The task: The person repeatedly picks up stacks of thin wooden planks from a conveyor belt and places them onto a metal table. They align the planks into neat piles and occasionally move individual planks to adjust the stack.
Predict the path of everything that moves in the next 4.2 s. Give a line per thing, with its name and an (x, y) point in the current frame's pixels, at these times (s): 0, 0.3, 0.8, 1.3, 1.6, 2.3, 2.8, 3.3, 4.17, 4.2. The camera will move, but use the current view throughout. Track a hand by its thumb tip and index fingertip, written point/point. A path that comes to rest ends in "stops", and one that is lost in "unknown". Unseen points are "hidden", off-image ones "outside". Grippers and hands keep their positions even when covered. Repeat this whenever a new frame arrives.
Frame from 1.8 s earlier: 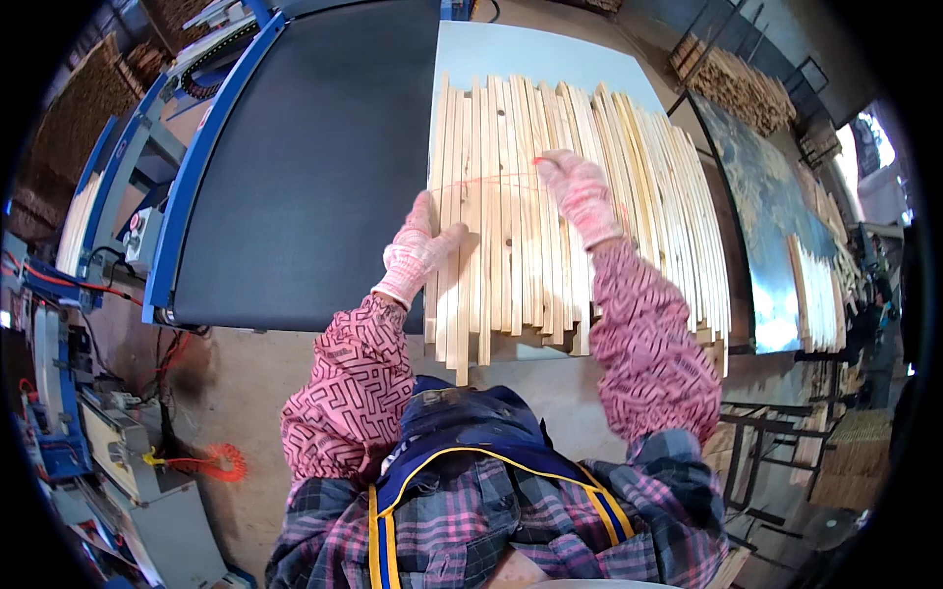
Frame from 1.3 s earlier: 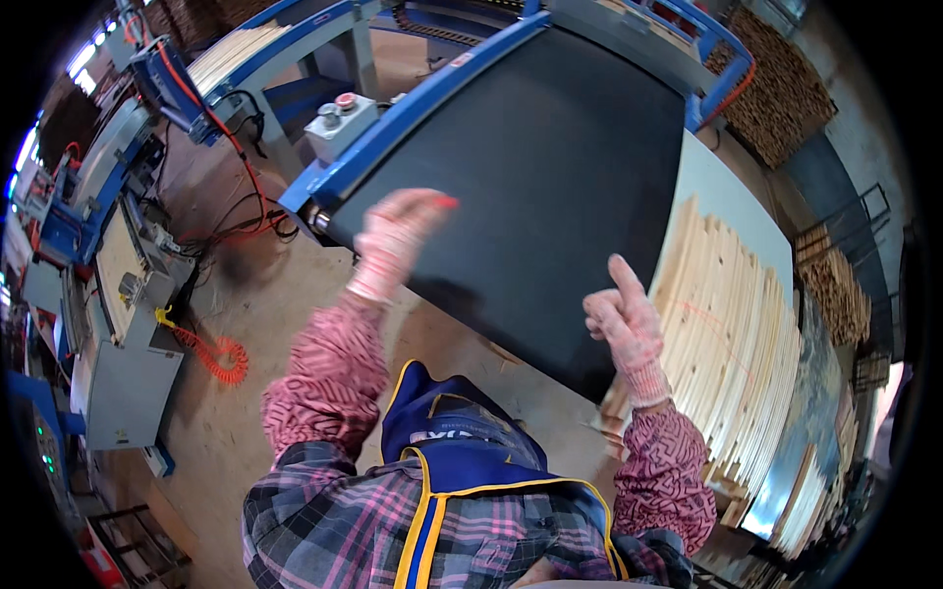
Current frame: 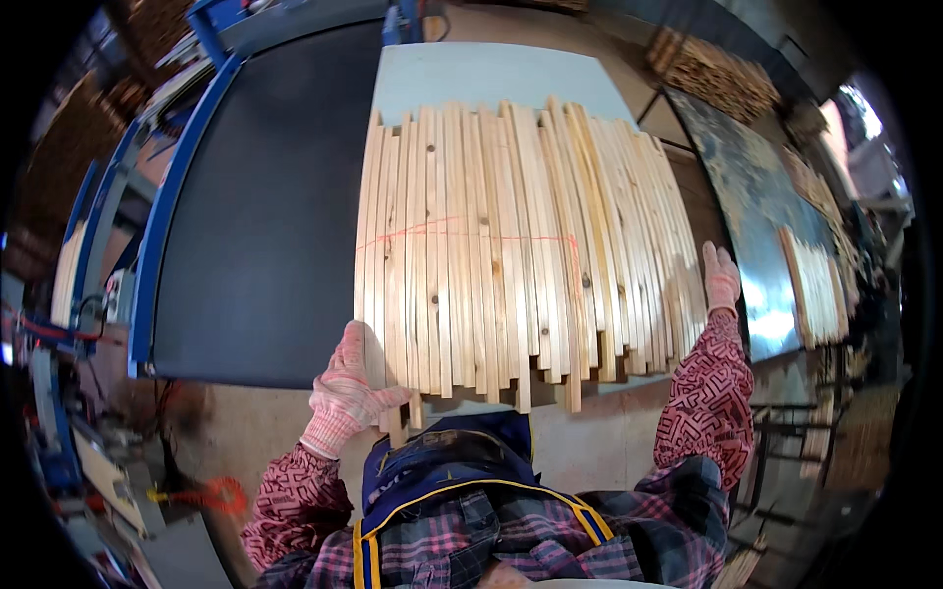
batch of wooden planks with red mark: (516, 250) (509, 274) (505, 263) (392, 237) (423, 244) (478, 189) (358, 245) (854, 279) stops
small bunch of wooden planks: hidden hidden hidden hidden hidden hidden (599, 277) (712, 384) (774, 536) (780, 532)
left hand: (403, 395)/(349, 322) (419, 433)/(367, 346) (383, 420)/(342, 340) (213, 422)/(165, 373) (206, 410)/(163, 365) (207, 398)/(163, 361) (153, 292)/(133, 269) (171, 308)/(149, 279) (747, 501)/(753, 483) (755, 495)/(759, 478)
right hand: (701, 243)/(717, 251) (684, 268)/(697, 283) (675, 291)/(675, 286) (558, 242)/(579, 213) (611, 267)/(602, 258) (581, 281)/(573, 262) (634, 340)/(625, 319) (690, 462)/(685, 438) (764, 544)/(757, 546) (771, 538)/(763, 542)

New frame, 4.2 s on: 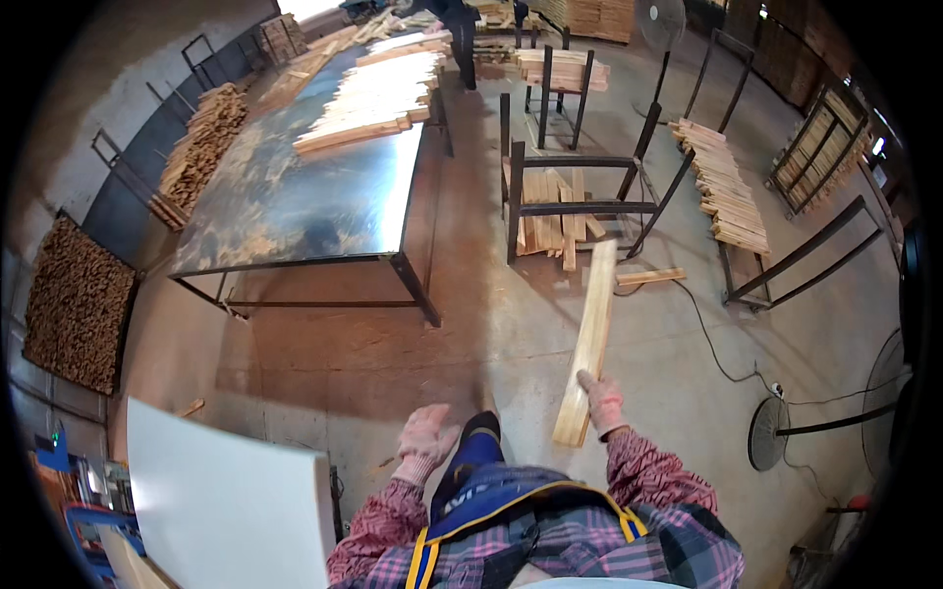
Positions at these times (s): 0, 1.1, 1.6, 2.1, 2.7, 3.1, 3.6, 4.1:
small bunch of wooden planks: (589, 342) (520, 182) hidden hidden hidden hidden hidden hidden
left hand: (457, 434)/(445, 410) (422, 191)/(415, 196) (409, 166)/(402, 172) (376, 165)/(368, 175) (378, 143)/(372, 158) (379, 134)/(364, 150) (366, 142)/(358, 160) (369, 128)/(362, 143)
right hand: (580, 373)/(583, 373) (518, 200)/(531, 208) (460, 125)/(462, 130) (429, 61)/(431, 60) (394, 56)/(403, 53) (402, 58)/(413, 55) stops

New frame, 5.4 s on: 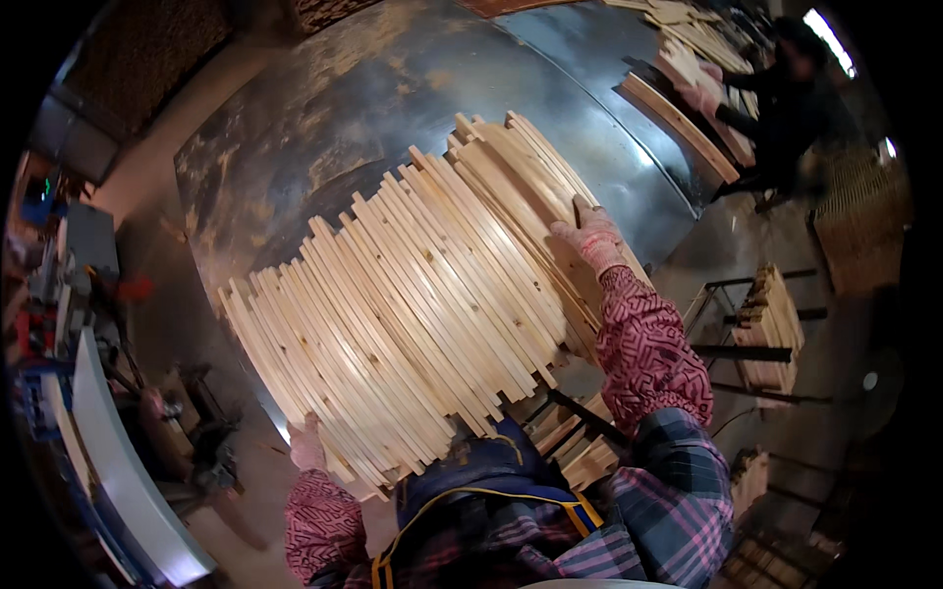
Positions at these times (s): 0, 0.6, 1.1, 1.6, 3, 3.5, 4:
large batch of pale wooden planks: (420, 302) (429, 296) (429, 296) (429, 296) (373, 351) (359, 379) (338, 414)
handful of narrow wooden strips: (523, 221) (493, 309) (421, 456) (607, 533) (553, 482) stops
left hand: (312, 413)/(291, 419) (367, 398)/(338, 370) (400, 524)/(408, 465) (458, 543)/(483, 510) (313, 425)/(297, 406) (257, 390)/(258, 380) (291, 451)/(294, 436)
right hand: (553, 235)/(582, 199) (486, 321)/(485, 309) (424, 499)/(442, 468) (584, 569)/(617, 566) (459, 424)/(478, 414) (398, 372)/(412, 354) (372, 437)/(385, 387)

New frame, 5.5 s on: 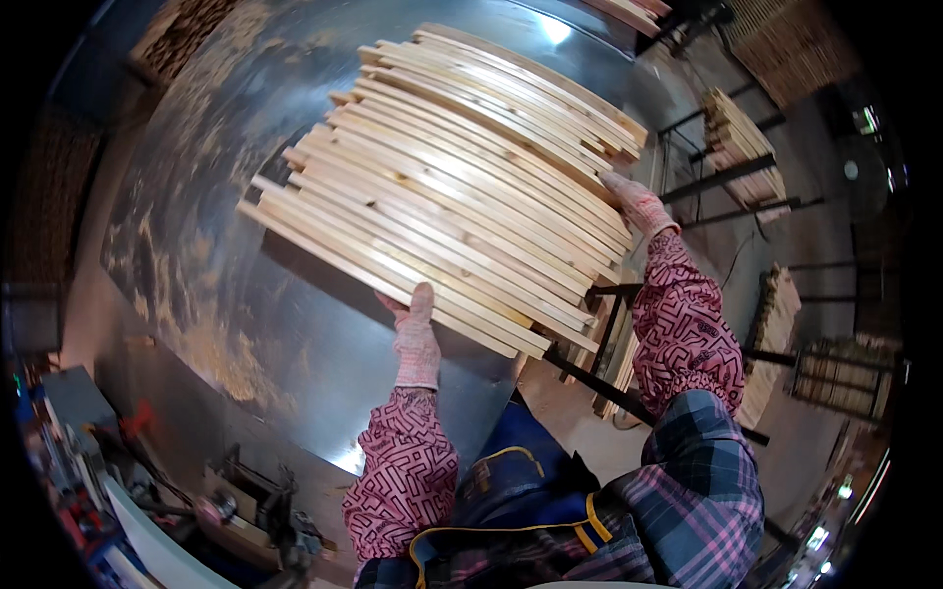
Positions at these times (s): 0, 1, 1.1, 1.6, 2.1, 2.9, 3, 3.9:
large batch of pale wooden planks: (435, 221) (394, 290) (401, 305) (454, 465) (460, 519) outside outside outside
left hand: (423, 286)/(382, 284) (288, 350)/(319, 320) (296, 371)/(327, 334) (371, 506)/(385, 481) (413, 579)/(413, 546) outside outside outside
right hand: (608, 174)/(604, 180) (471, 210)/(470, 181) (480, 223)/(477, 193) (546, 398)/(549, 362) (573, 448)/(575, 410) outside outside outside

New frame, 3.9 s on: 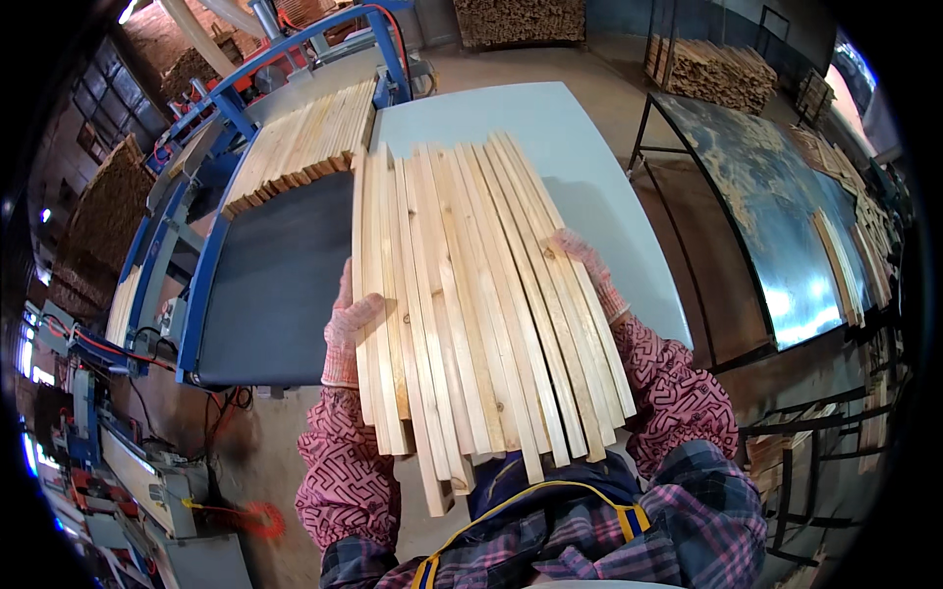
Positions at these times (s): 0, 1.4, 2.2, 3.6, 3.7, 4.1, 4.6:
large batch of pale wooden planks: (479, 309) (432, 308) (427, 310) (402, 301) (390, 305) (361, 308) (365, 300)
left hand: (374, 291)/(355, 250) (277, 312)/(268, 328) (301, 323)/(264, 317) (300, 415)/(272, 370) (298, 420)/(268, 372) (296, 427)/(268, 368) (300, 424)/(274, 362)
right hand: (555, 237)/(540, 249) (593, 270)/(599, 267) (614, 248)/(603, 268) (595, 253)/(609, 262) (594, 253)/(596, 264) (537, 238)/(547, 236) (546, 230)/(553, 222)

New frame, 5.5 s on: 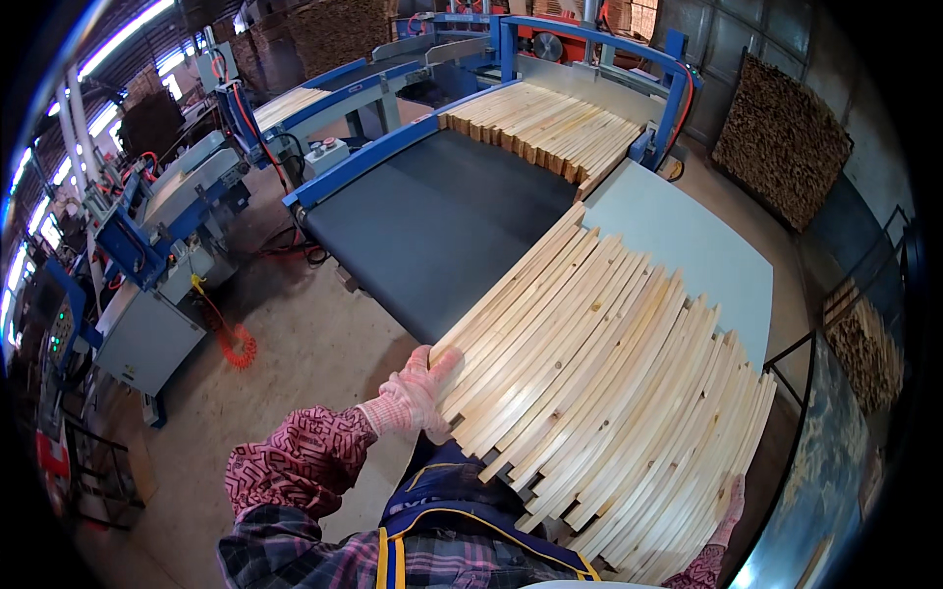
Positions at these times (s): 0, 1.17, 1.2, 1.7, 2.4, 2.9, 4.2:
large batch of pale wooden planks: (604, 398) (606, 397) (605, 398) (601, 395) (599, 394) (591, 388) (587, 334)
left hand: (445, 430)/(452, 352) (441, 425)/(448, 345) (440, 425)/(448, 345) (439, 428)/(445, 349) (441, 431)/(447, 354) (430, 412)/(445, 340) (418, 204)/(409, 170)
right hand: (736, 480)/(728, 474) (732, 481)/(727, 470) (731, 481)/(727, 471) (729, 484)/(726, 474) (740, 481)/(727, 470) (730, 495)/(707, 482) (699, 428)/(715, 437)

